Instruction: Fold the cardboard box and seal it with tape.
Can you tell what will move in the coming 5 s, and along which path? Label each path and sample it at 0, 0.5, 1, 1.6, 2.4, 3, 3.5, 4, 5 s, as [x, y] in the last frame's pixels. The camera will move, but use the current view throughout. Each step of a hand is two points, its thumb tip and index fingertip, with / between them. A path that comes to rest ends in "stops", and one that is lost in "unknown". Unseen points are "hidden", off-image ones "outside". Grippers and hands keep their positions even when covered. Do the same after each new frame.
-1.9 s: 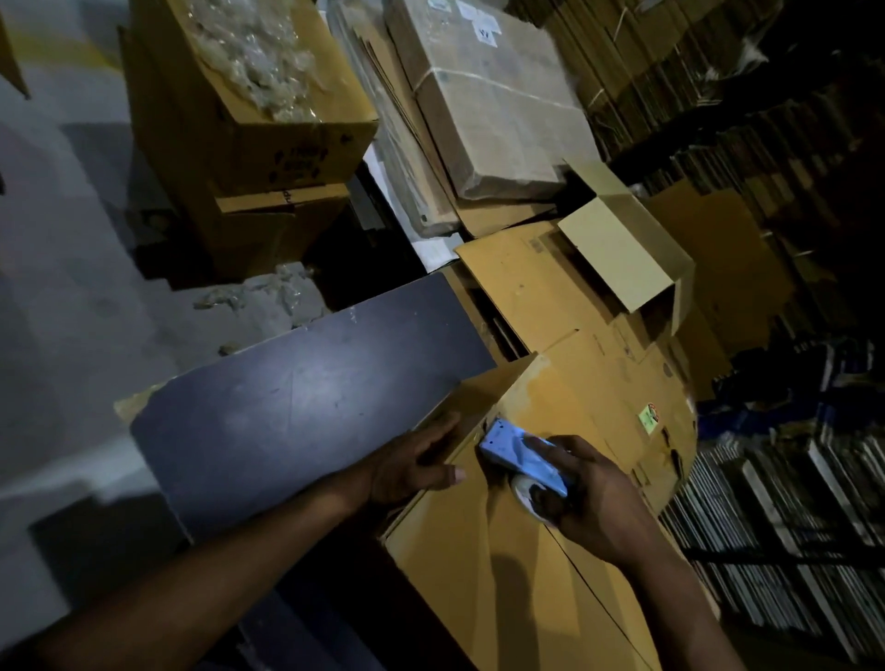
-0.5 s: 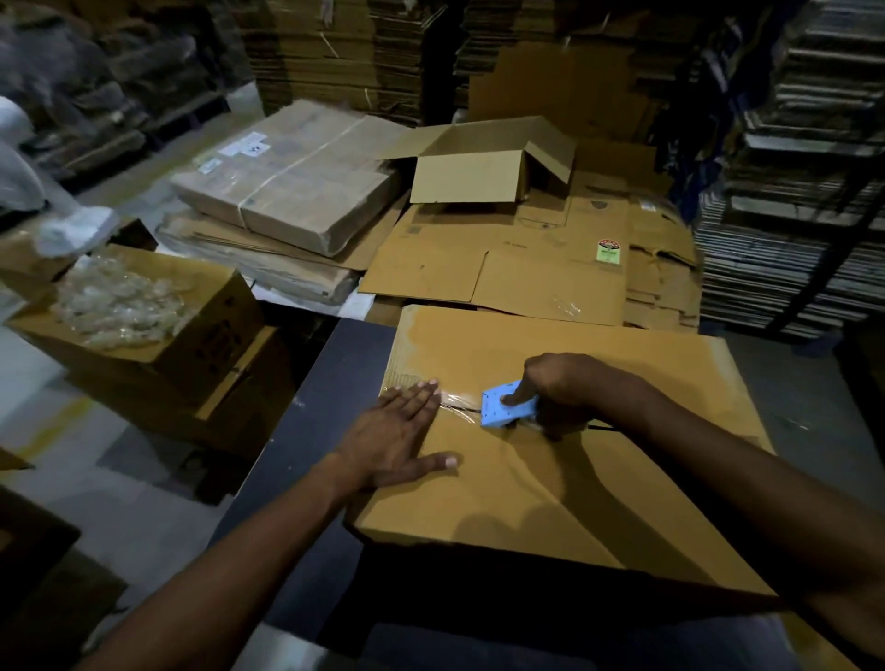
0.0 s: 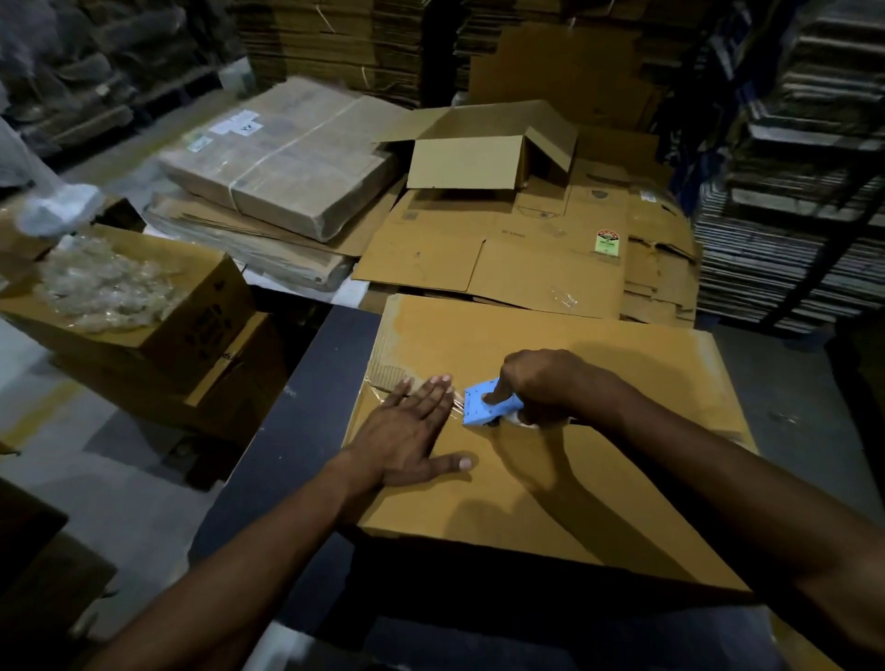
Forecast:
closed brown cardboard box: [546, 445] [544, 447] [542, 448] [535, 453] [538, 440] [511, 447] [509, 444] [512, 441] [516, 446]
blue tape dispenser with tape roll: [501, 405] [561, 414] [552, 413] [560, 423] [623, 429] [589, 432] [624, 440] [655, 442] [702, 454]
left hand: [468, 461]/[450, 385] [474, 465]/[450, 384] [493, 466]/[467, 396] [544, 478]/[510, 415] [631, 509]/[582, 429] [517, 469]/[473, 429] [591, 492]/[545, 418] [658, 520]/[613, 429] [720, 527]/[662, 434]
right hand: [517, 409]/[487, 389] [576, 430]/[557, 405] [564, 426]/[543, 406] [586, 435]/[552, 406] [644, 441]/[616, 415] [606, 449]/[572, 415] [650, 451]/[610, 415] [677, 448]/[653, 417] [730, 448]/[738, 440]

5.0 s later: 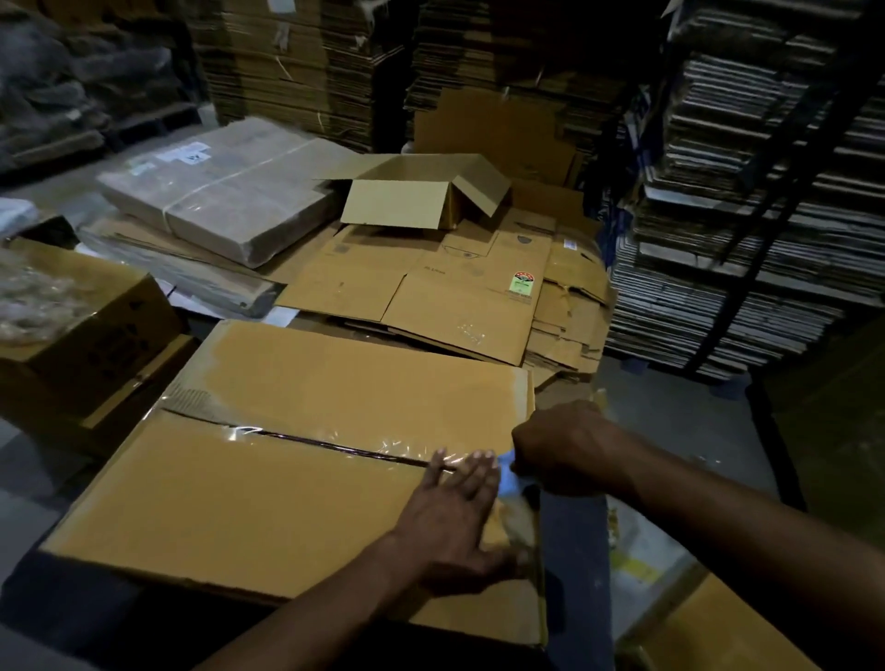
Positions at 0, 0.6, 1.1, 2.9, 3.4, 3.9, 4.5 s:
closed brown cardboard box: [339, 463] [355, 465] [364, 464] [455, 493] [465, 492] [475, 490] [494, 504]
blue tape dispenser with tape roll: [512, 475] [551, 485] [579, 485] [605, 531] [608, 561] [611, 586] [608, 583]
left hand: [520, 549]/[491, 457] [550, 568]/[513, 472] [588, 560]/[540, 465] [587, 563]/[553, 483] unknown
right hand: [537, 470]/[543, 461] [560, 479]/[597, 484] [578, 476]/[607, 477] [614, 517]/[612, 502] unknown

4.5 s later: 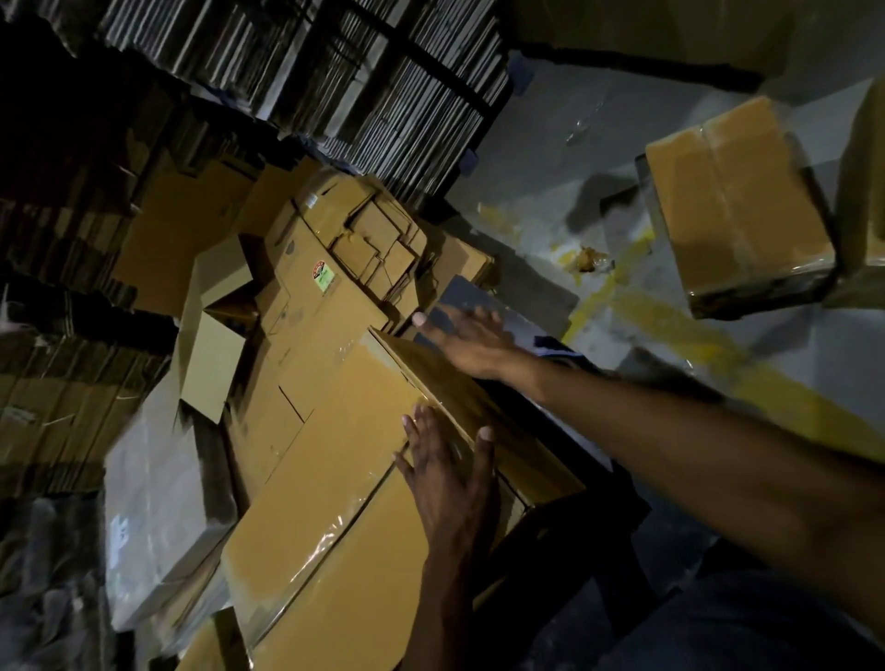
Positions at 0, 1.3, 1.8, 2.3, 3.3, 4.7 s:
closed brown cardboard box: [380, 505] [360, 528] [344, 547] [331, 578] [305, 604] [289, 602]
left hand: [481, 428]/[424, 401] [446, 477]/[400, 442] [406, 509]/[366, 468] [303, 660]/[282, 607] outside/[258, 651] [210, 658]/[221, 644]
right hand: [423, 323]/[443, 306] [409, 413]/[408, 347] [403, 437]/[391, 358] [292, 640]/[305, 572] outside/[269, 633] outside/[212, 620]

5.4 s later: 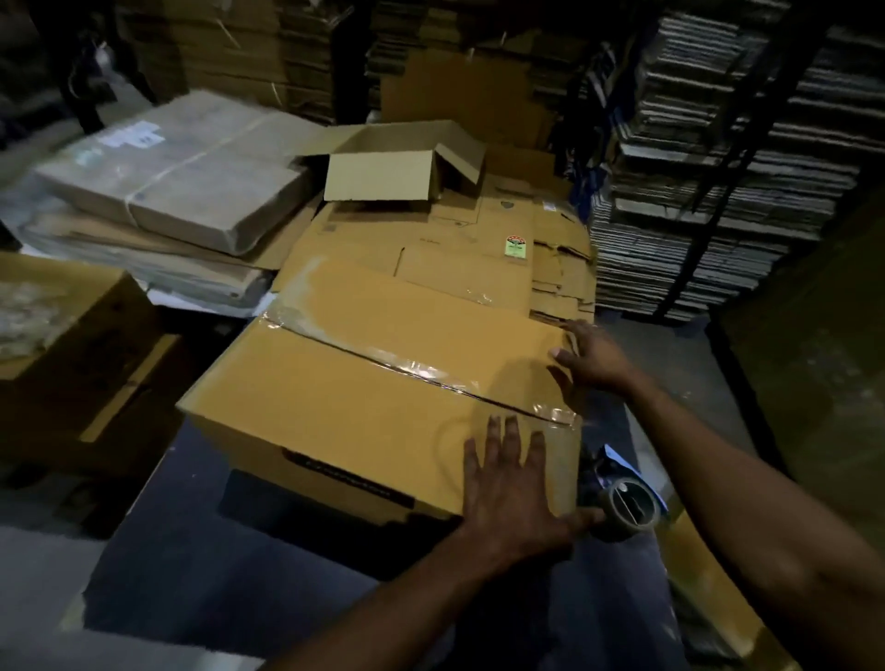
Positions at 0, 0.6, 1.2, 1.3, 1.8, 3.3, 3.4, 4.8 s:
closed brown cardboard box: [401, 387] [432, 360] [437, 345] [439, 350] [439, 342] stops
blue tape dispenser with tape roll: [625, 495] [625, 495] [623, 488] [619, 488] [584, 560] [433, 444] [432, 445] [425, 452]
left hand: [590, 506]/[531, 422] [404, 515]/[418, 451] [471, 482]/[456, 427] [475, 492]/[460, 438] [518, 532]/[513, 542] [327, 463]/[324, 485] [327, 464]/[325, 488] [340, 472]/[342, 487]
right hand: [546, 351]/[562, 333] [551, 415]/[563, 395] [624, 484]/[634, 456] [625, 496]/[638, 490] [603, 559]/[602, 535] [449, 456]/[419, 449] [444, 455]/[414, 449] [425, 460]/[420, 445]

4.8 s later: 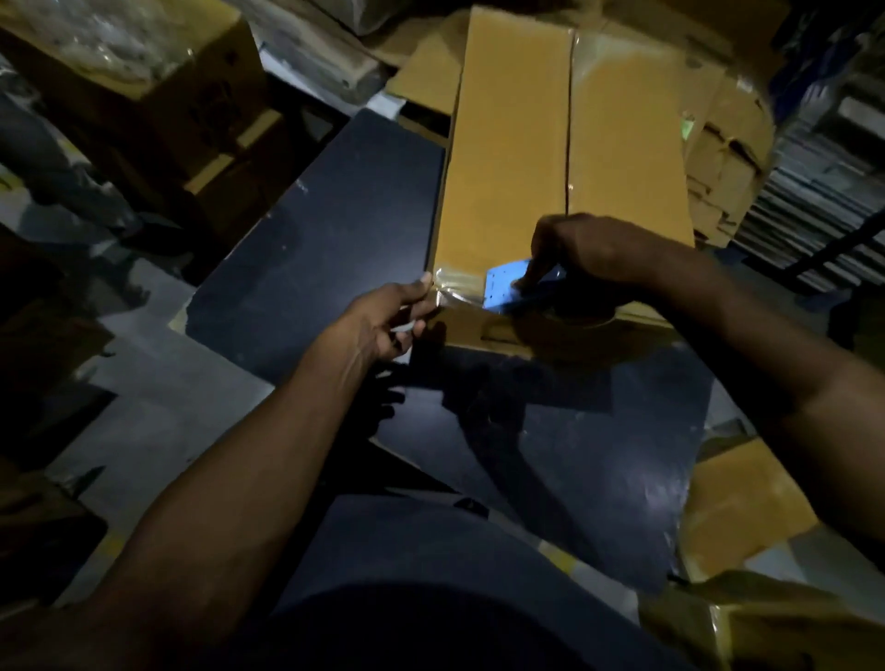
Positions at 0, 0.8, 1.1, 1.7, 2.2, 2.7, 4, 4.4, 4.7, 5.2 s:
closed brown cardboard box: [564, 187] [565, 191] [565, 192] [533, 196] [537, 197] [529, 199] [566, 226] [567, 218] [568, 213] [562, 206]
blue tape dispenser with tape roll: [532, 288] [603, 306] [629, 312] [578, 299] [673, 333] [681, 337] [774, 393] [716, 423] [681, 441] [678, 432]

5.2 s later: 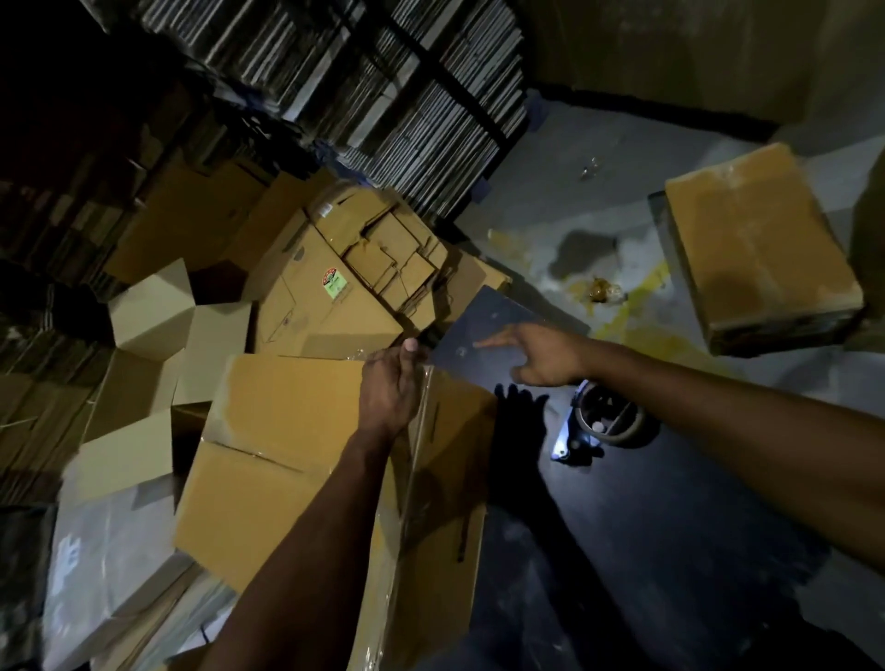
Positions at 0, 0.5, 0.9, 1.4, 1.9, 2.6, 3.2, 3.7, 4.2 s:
closed brown cardboard box: [339, 491] [333, 488] [315, 496] [331, 462] [336, 458] [319, 500] [297, 528] stops
left hand: [408, 339]/[425, 368] [412, 354]/[417, 382] [413, 356]/[420, 381] [410, 335]/[423, 350] [413, 329]/[425, 344] [391, 401]/[388, 365] [402, 641]/[390, 571] [417, 644]/[399, 571] [427, 633]/[395, 571]
right hand: [523, 377]/[481, 354] [469, 428]/[450, 366] [475, 432]/[464, 367] [416, 342]/[418, 346] [465, 354]/[466, 344] [411, 381]/[435, 331] [409, 548]/[416, 469] [414, 592]/[394, 509] [432, 597]/[392, 538]

